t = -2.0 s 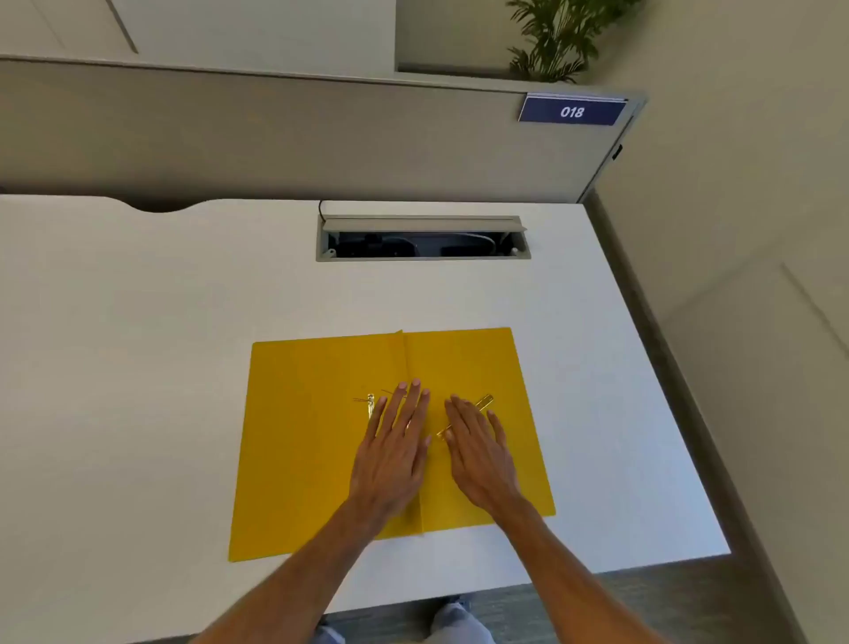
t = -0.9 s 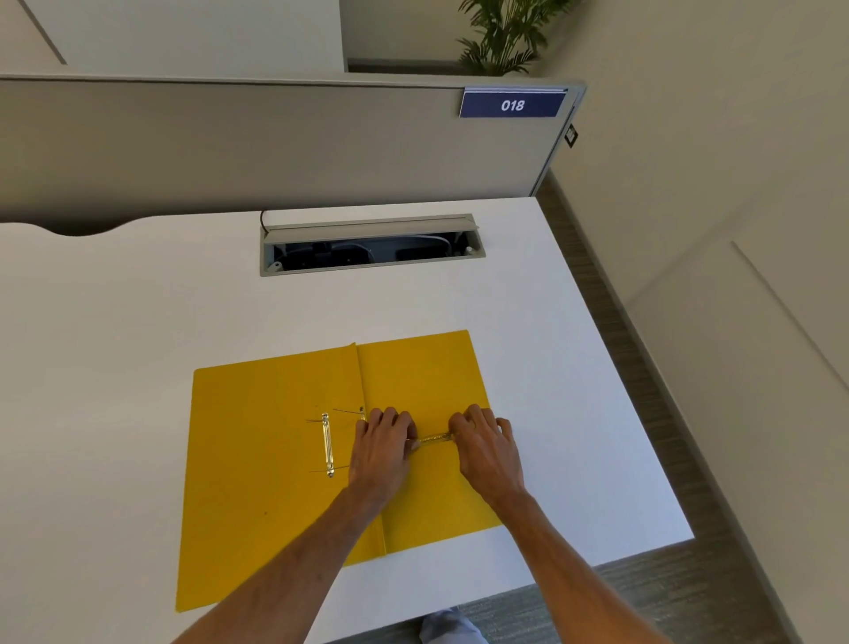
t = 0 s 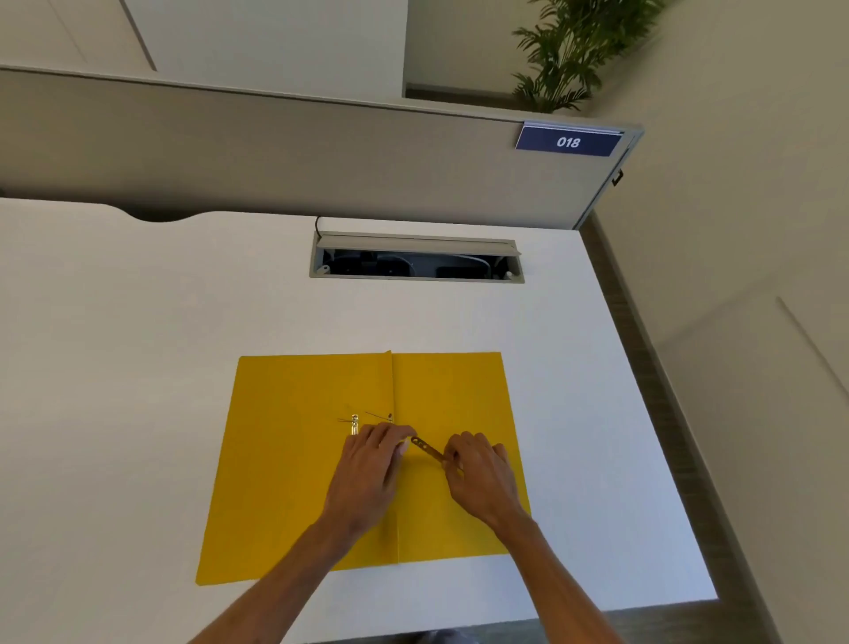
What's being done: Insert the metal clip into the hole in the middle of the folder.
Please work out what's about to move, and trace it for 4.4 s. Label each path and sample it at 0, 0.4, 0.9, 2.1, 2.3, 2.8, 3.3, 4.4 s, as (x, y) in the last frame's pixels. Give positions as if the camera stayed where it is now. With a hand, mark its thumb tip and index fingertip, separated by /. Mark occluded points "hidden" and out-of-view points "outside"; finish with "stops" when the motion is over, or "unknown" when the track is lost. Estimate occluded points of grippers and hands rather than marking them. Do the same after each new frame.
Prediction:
gold metal clip bar: (427, 449) (384, 463) (397, 460) (411, 444) (408, 445) (402, 447) (403, 445) (438, 452)
left hand: (404, 444)/(413, 433) (330, 439)/(348, 427) (361, 470)/(392, 433) (394, 474)/(401, 443) (394, 479)/(401, 446) (391, 480)/(402, 445) (392, 479)/(401, 440) (407, 468)/(402, 454)
right hand: (449, 458)/(447, 458) (397, 463)/(393, 457) (406, 463)/(399, 451) (410, 450)/(411, 450) (406, 451)/(407, 450) (401, 453)/(402, 452) (402, 450)/(403, 448) (438, 457)/(432, 461)

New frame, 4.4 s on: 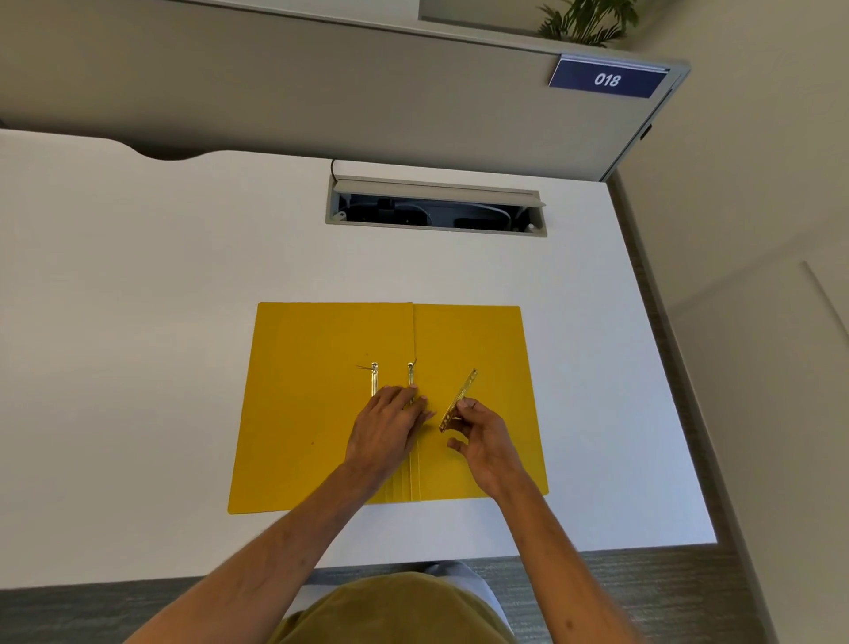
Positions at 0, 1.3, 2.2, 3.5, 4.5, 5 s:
gold metal clip bar: (459, 400) (424, 390) (414, 386) (411, 392) stops
left hand: (428, 414)/(422, 401) (411, 425)/(417, 387) (407, 371)/(410, 362) (386, 395)/(398, 379) (411, 404)/(415, 383) (415, 406)/(414, 386)
right hand: (459, 404)/(453, 408) (429, 395)/(428, 394) (419, 388)/(416, 389) (416, 392)/(421, 391) (413, 358)/(414, 355) (414, 347)/(419, 348)

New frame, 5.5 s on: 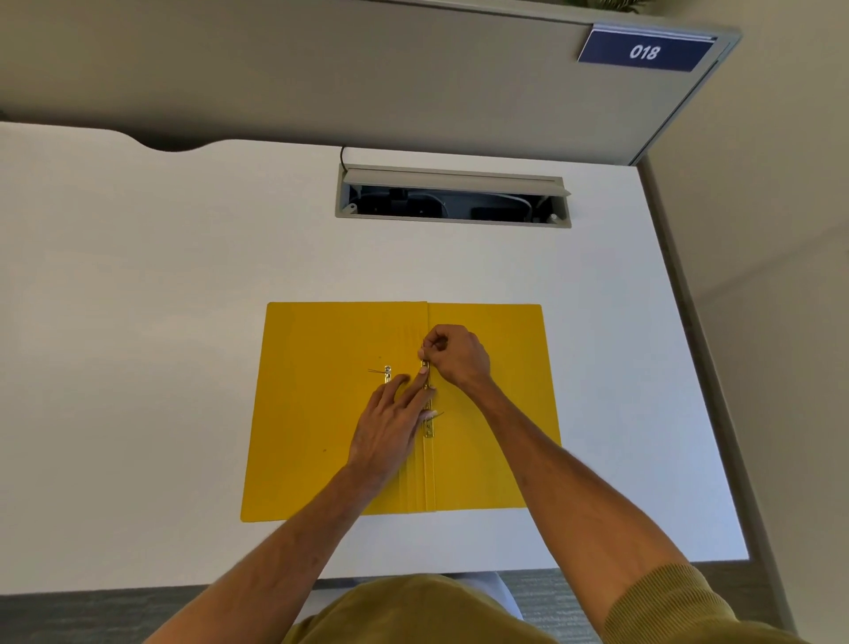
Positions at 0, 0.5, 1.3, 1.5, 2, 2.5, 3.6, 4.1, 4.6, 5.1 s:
left hand: (431, 412)/(431, 390) (430, 412)/(430, 391) (425, 411)/(428, 390) (422, 413)/(429, 388) (410, 417)/(430, 385) (422, 417)/(429, 390) (420, 417)/(428, 390) (411, 420)/(426, 388) (409, 419)/(427, 386) (320, 423)/(313, 389)
right hand: (421, 350)/(427, 349) (433, 350)/(436, 351) (426, 348)/(425, 347) (428, 343)/(429, 344) (445, 424)/(438, 403) (436, 434)/(434, 433) (446, 450)/(443, 444) (430, 468)/(432, 449) (460, 475)/(451, 463) (390, 454)/(380, 441)

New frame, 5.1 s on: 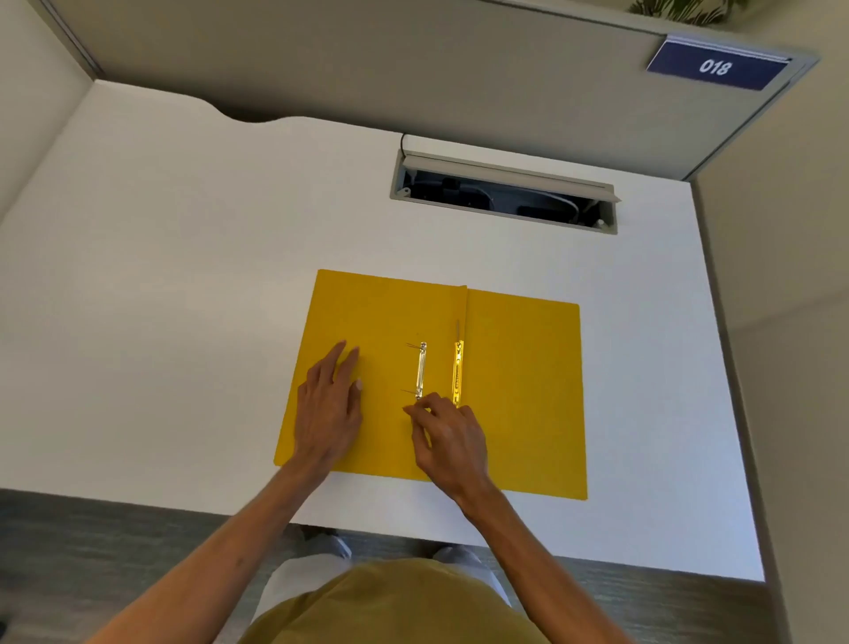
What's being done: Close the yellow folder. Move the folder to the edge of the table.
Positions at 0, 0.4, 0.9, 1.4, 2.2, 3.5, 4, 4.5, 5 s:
yellow folder: (440, 381) (440, 381) (436, 382) (505, 378) (523, 393) (527, 394) (446, 358) (328, 257) (315, 198)
left hand: (356, 385)/(353, 353) (308, 378)/(293, 349) (288, 319)/(303, 325) (477, 343)/(490, 329) (498, 420)/(506, 384) (479, 379)/(467, 362) (380, 349)/(372, 325) (260, 241)/(247, 231) (252, 183)/(246, 173)
right hand: (419, 422)/(410, 409) (378, 414)/(377, 375) (369, 398)/(375, 359) (518, 349)/(519, 337) (577, 428)/(599, 404) (567, 429)/(599, 395) (507, 368)/(504, 363) (390, 263)/(394, 256) (367, 209)/(376, 203)

